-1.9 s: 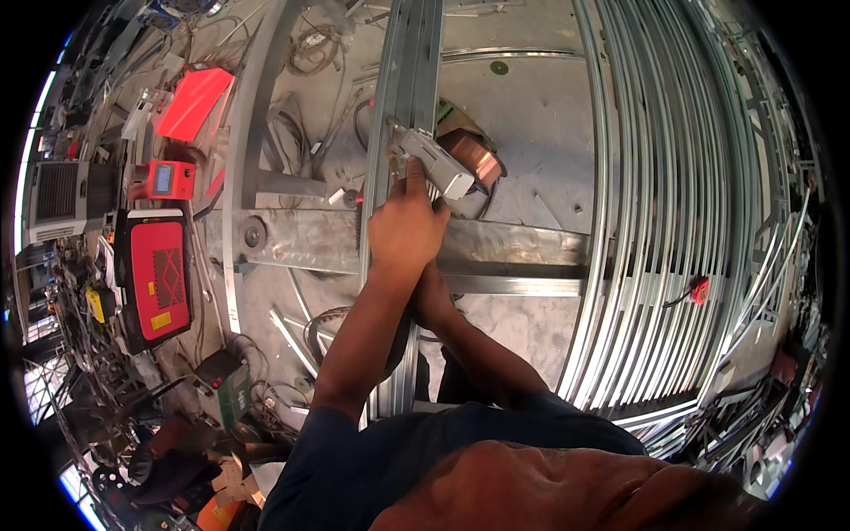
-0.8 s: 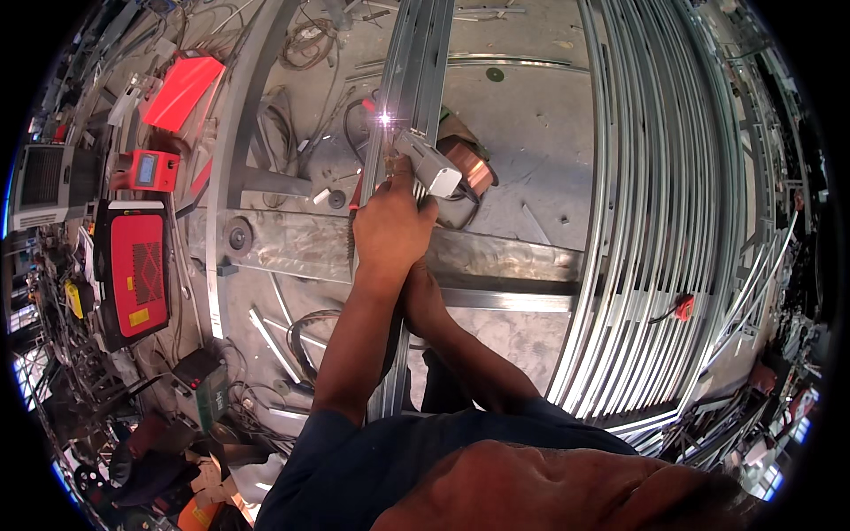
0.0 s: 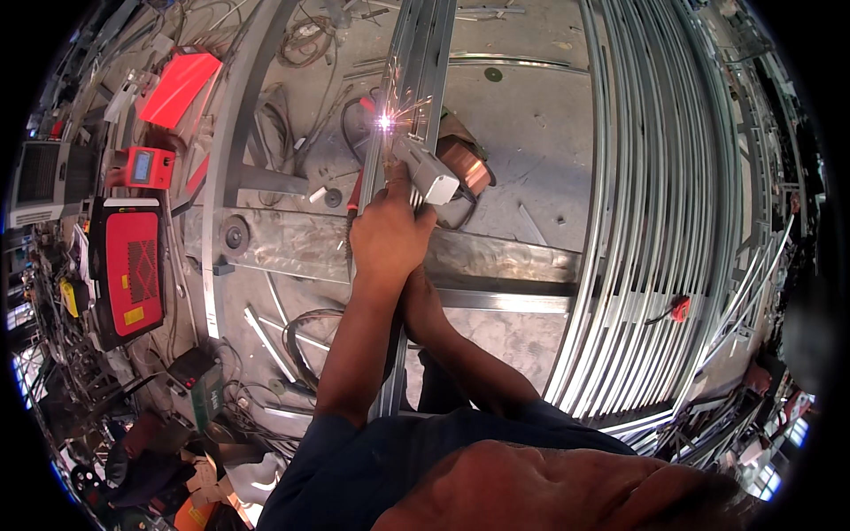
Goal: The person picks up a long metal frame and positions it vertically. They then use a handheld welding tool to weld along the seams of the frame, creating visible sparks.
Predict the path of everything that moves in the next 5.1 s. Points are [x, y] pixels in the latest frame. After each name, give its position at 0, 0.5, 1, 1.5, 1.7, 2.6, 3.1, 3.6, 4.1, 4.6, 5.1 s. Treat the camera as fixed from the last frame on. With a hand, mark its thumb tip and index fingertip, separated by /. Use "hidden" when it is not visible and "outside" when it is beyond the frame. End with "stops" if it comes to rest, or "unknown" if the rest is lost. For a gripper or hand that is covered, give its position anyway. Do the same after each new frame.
silver handheld laser welding gun: [418, 165] [416, 171] [416, 179] [426, 191] [448, 183] [431, 200] [429, 199] [427, 200] [427, 206] [426, 215] [427, 219]
left hand: [426, 208]/[394, 167] [425, 214]/[393, 173] [425, 222]/[391, 179] [430, 239]/[402, 184] [447, 241]/[423, 177] [440, 247]/[409, 199] [433, 245]/[405, 201] [435, 245]/[405, 200] [433, 251]/[403, 208] [434, 261]/[401, 214] [432, 269]/[401, 217]
right hand: [418, 255]/[382, 274] [415, 261]/[383, 279] [412, 268]/[381, 286] [405, 288]/[385, 298] [411, 291]/[391, 292] [421, 293]/[393, 303] [417, 296]/[393, 305] [420, 292]/[394, 306] [419, 303]/[393, 308] [417, 309]/[393, 322] [417, 314]/[393, 326]

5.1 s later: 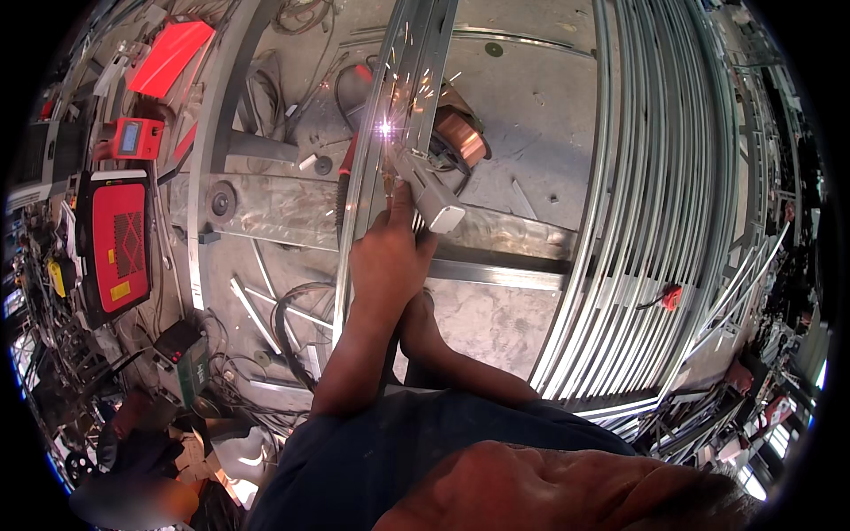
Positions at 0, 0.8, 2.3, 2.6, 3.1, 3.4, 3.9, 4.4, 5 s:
silver handheld laser welding gun: [422, 186] [416, 267] [389, 318] [391, 320] [391, 320] [391, 323] [389, 330] [422, 362] [319, 353]
left hand: [426, 238]/[396, 183] [422, 328]/[393, 268] [396, 365]/[365, 322] [397, 367]/[365, 323] [397, 372]/[363, 325] [396, 374]/[363, 329] [396, 379]/[362, 335] [416, 417]/[387, 373] [316, 382]/[318, 367]
right hand: [408, 285]/[383, 296] [387, 370]/[375, 367] [384, 397]/[366, 392] [383, 397]/[366, 395] [382, 397]/[367, 392] [382, 399]/[366, 395] [381, 406]/[368, 397] [372, 448]/[363, 432] [324, 451]/[334, 412]

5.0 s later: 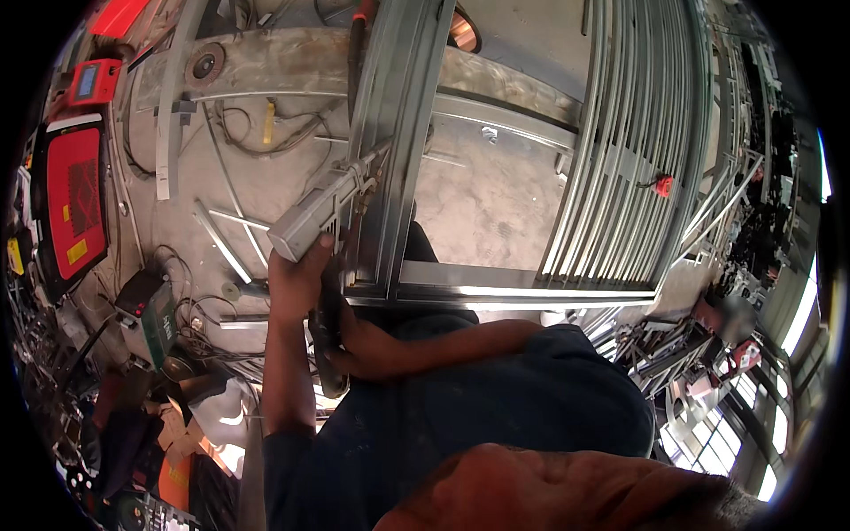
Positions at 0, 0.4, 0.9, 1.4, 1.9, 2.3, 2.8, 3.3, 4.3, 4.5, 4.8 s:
silver handheld laser welding gun: [323, 207] [310, 234] [336, 305] [314, 285] [320, 234] [327, 218] [319, 191] [332, 146] stops
left hand: [326, 232]/[324, 219] [323, 267]/[313, 250] [374, 346]/[320, 323] [326, 311]/[320, 294] [322, 259]/[324, 241] [324, 239]/[329, 228] [316, 213]/[327, 205] [326, 165]/[342, 171] [331, 165]/[341, 164] stops
right hand: [330, 354]/[336, 300] [322, 365]/[331, 312] [365, 407]/[354, 372] [439, 261]/[446, 242] [432, 248]/[440, 250] [429, 249]/[438, 252] stops

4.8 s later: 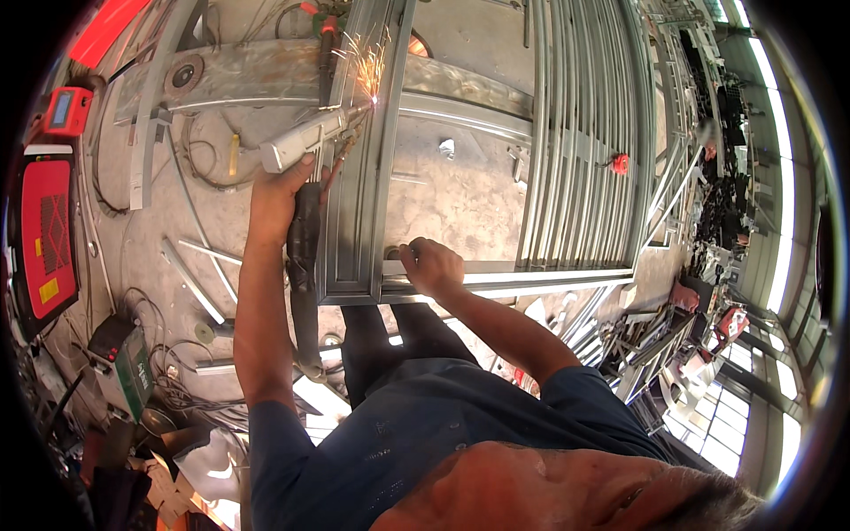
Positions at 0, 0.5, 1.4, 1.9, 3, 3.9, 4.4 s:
silver handheld laser welding gun: [309, 138] [313, 145] [360, 200] [382, 182] [386, 178] [383, 191] [404, 230]
left hand: [311, 152]/[316, 151] [310, 159]/[313, 158] [372, 238]/[337, 194] [382, 223]/[360, 173] [392, 211]/[362, 171] [392, 228]/[359, 184] [413, 269]/[382, 225]

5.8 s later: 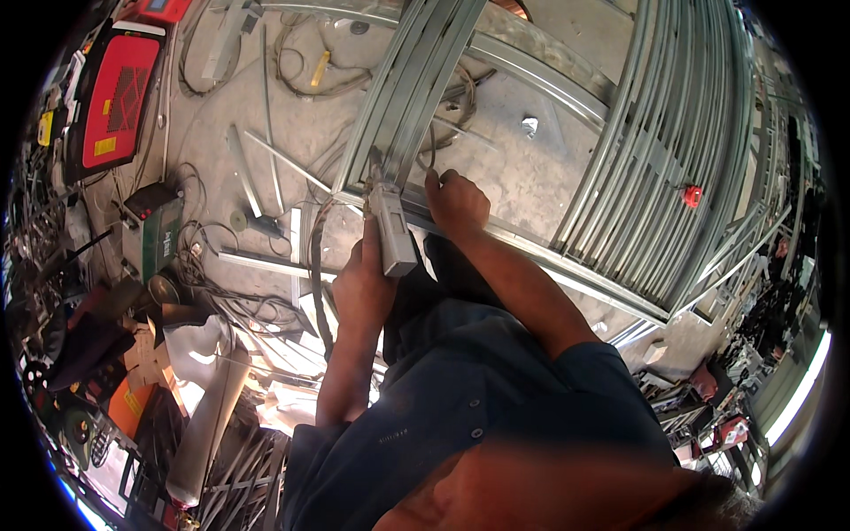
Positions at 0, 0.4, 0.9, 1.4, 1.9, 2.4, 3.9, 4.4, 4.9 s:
silver handheld laser welding gun: [389, 223] [389, 225] [389, 231] [386, 236] [389, 256] [323, 227] [311, 198] [313, 203] [304, 217]
left hand: [395, 261]/[369, 217] [396, 261]/[369, 217] [394, 264]/[368, 222] [393, 270]/[366, 228] [396, 292]/[366, 249] [331, 257]/[323, 237] [307, 220]/[308, 203] [310, 226]/[309, 213] [301, 240]/[301, 221]
right hand: [431, 175]/[446, 188] [432, 175]/[447, 187] [432, 174]/[447, 188] [432, 174]/[447, 187] [433, 173]/[447, 188] [438, 173]/[453, 188] [448, 176]/[460, 190] stops

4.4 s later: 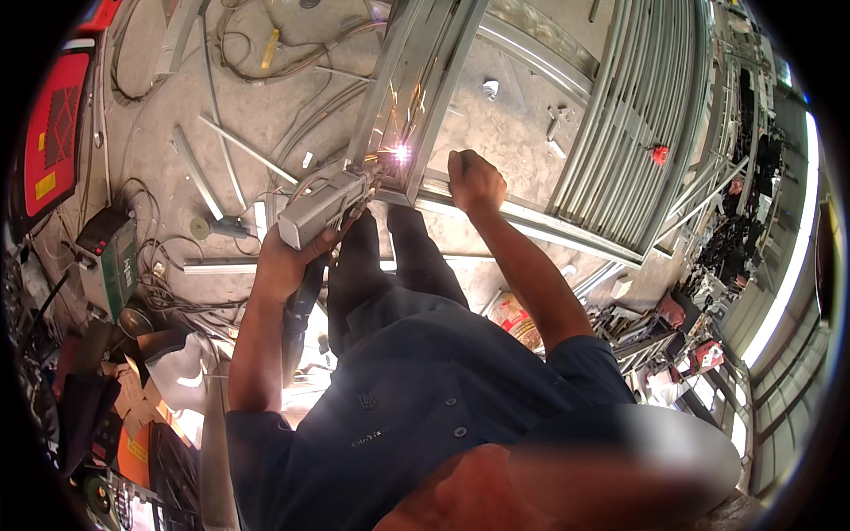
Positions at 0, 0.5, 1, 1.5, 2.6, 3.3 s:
silver handheld laser welding gun: [329, 203] [323, 221] [330, 212] [333, 210] [336, 216] [346, 253]
left hand: [334, 231]/[323, 215] [329, 249]/[316, 226] [330, 240]/[322, 216] [331, 235]/[324, 216] [337, 242]/[327, 222] [355, 292]/[331, 240]

